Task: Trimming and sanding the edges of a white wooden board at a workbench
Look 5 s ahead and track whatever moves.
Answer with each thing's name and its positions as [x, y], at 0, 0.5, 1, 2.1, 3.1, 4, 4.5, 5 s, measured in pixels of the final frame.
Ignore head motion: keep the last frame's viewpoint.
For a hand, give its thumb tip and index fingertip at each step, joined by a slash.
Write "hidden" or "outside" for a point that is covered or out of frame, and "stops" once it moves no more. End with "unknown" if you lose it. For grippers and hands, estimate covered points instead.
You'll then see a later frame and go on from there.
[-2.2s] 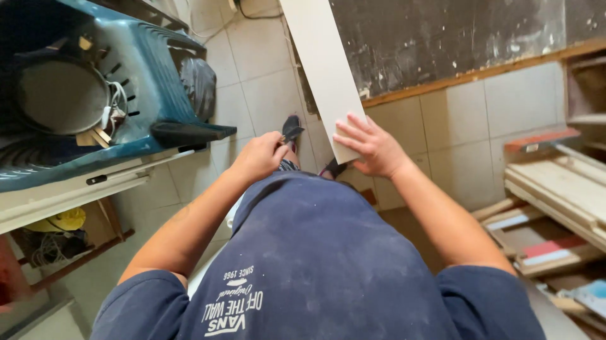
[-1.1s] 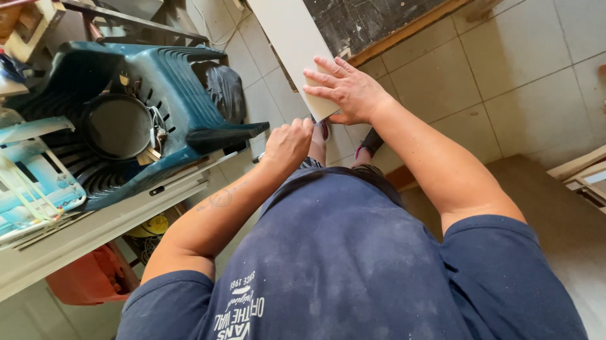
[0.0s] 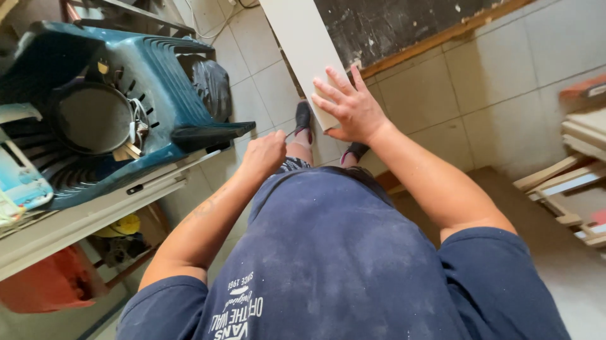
long white wooden board: [301, 40] outside outside outside outside outside stops
snap-off utility knife: [281, 139] [207, 94] [153, 55] outside outside outside outside outside
left hand: [280, 145]/[278, 147] [214, 106]/[214, 110] [162, 66]/[163, 70] outside outside outside outside outside
right hand: [327, 136]/[312, 99] [289, 93]/[288, 67] outside outside outside outside outside outside

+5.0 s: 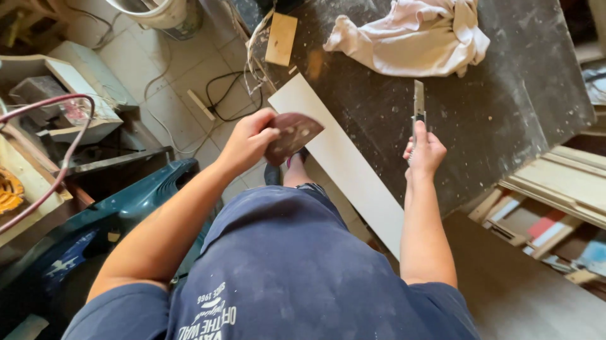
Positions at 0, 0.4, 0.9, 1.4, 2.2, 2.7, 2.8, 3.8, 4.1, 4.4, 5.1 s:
long white wooden board: [348, 165] [348, 165] [348, 165] [348, 165] [347, 148] [347, 147] [351, 148] [351, 157] [354, 160] [352, 159] [349, 156]
snap-off utility knife: [419, 115] [399, 146] [426, 162] [438, 164] [438, 169] stops
reddish half-round sanding pad: [292, 134] [262, 202] [312, 227] [326, 223] [341, 180] [338, 174] [329, 159] [272, 98] [322, 170] [288, 108] [266, 94]
left hand: [276, 132]/[280, 128] [250, 198]/[252, 196] [310, 243]/[305, 224] [329, 238]/[325, 237] [338, 177]/[324, 177] [332, 168]/[311, 167] [325, 153]/[304, 155] [266, 92]/[249, 105] [318, 160]/[302, 165] [283, 100]/[270, 121] [255, 85]/[255, 106]
right hand: [419, 122]/[412, 138] [405, 151]/[387, 171] [426, 169]/[419, 181] [431, 175]/[447, 174] [359, 188]/[368, 163] stops

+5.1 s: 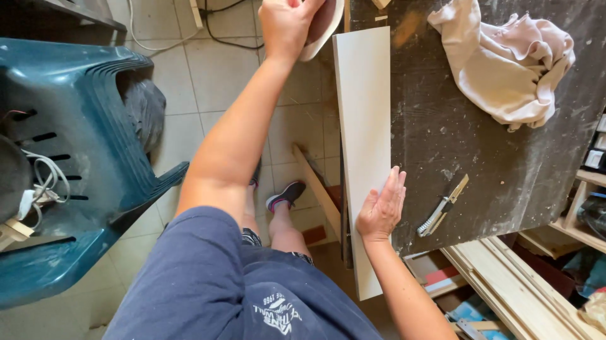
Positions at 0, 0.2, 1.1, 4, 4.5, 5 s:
long white wooden board: [366, 151] [368, 151] [369, 168] hidden hidden [356, 242]
reddish half-round sanding pad: [323, 25] [331, 117] [347, 155] [340, 302] [337, 308] [344, 296]
left hand: [327, 2]/[307, 31] [335, 87]/[320, 109] [356, 145]/[327, 160] [352, 287]/[325, 290] [348, 300]/[321, 301] [355, 292]/[329, 291]

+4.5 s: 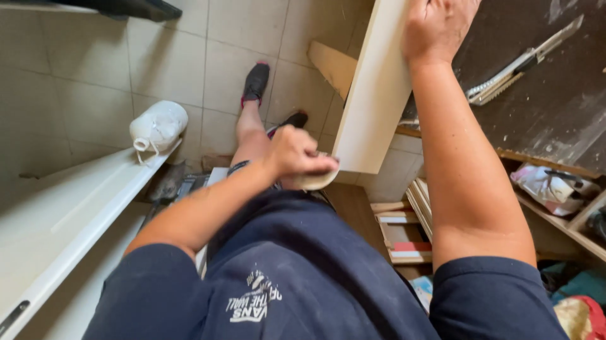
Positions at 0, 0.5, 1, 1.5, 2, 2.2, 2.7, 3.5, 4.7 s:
long white wooden board: hidden [387, 59] outside outside outside outside outside outside outside
reddish half-round sanding pad: [317, 175] [332, 164] [354, 107] [373, 44] outside outside outside outside outside
left hand: [335, 166]/[299, 160] [349, 159]/[312, 154] [373, 95]/[333, 102] [398, 25]/[361, 37] outside outside outside outside outside

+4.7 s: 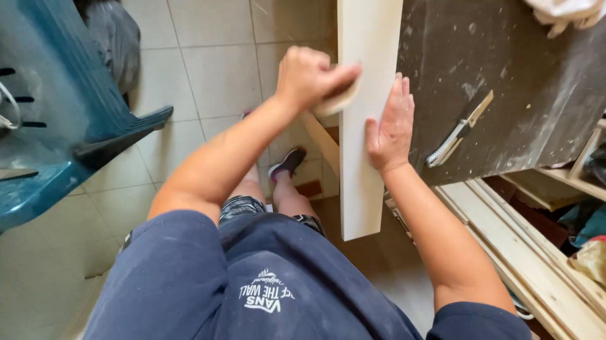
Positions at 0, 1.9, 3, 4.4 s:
long white wooden board: [367, 90] outside [374, 103] [356, 105]
reddish half-round sanding pad: [338, 94] hidden [344, 140] [277, 128]
right hand: [370, 118]/[397, 82] outside [347, 171]/[392, 150] [339, 34]/[351, 32]

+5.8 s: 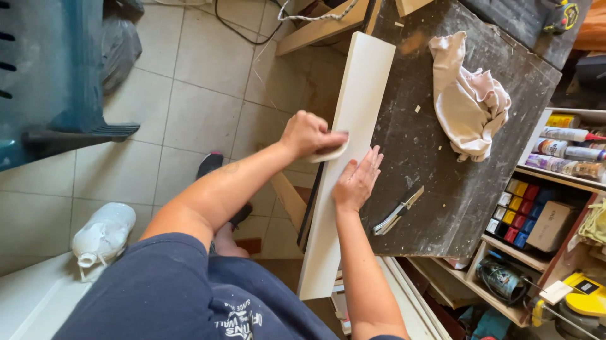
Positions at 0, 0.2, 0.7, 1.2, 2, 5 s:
long white wooden board: [343, 162] [344, 162] [343, 161] [345, 155] [346, 156] [322, 232]
reddish half-round sanding pad: [329, 148] [342, 90] [354, 39] [349, 55] [350, 82] [294, 317]
left hand: [346, 136]/[325, 138] [359, 77]/[337, 92] [373, 31]/[346, 45] [370, 42]/[341, 54] [370, 65]/[335, 76] [274, 327]/[294, 309]
right hand: [353, 159]/[370, 146] [355, 162]/[374, 149] [351, 162]/[370, 149] [354, 160]/[371, 146] [357, 162]/[375, 147] [335, 194]/[337, 186]

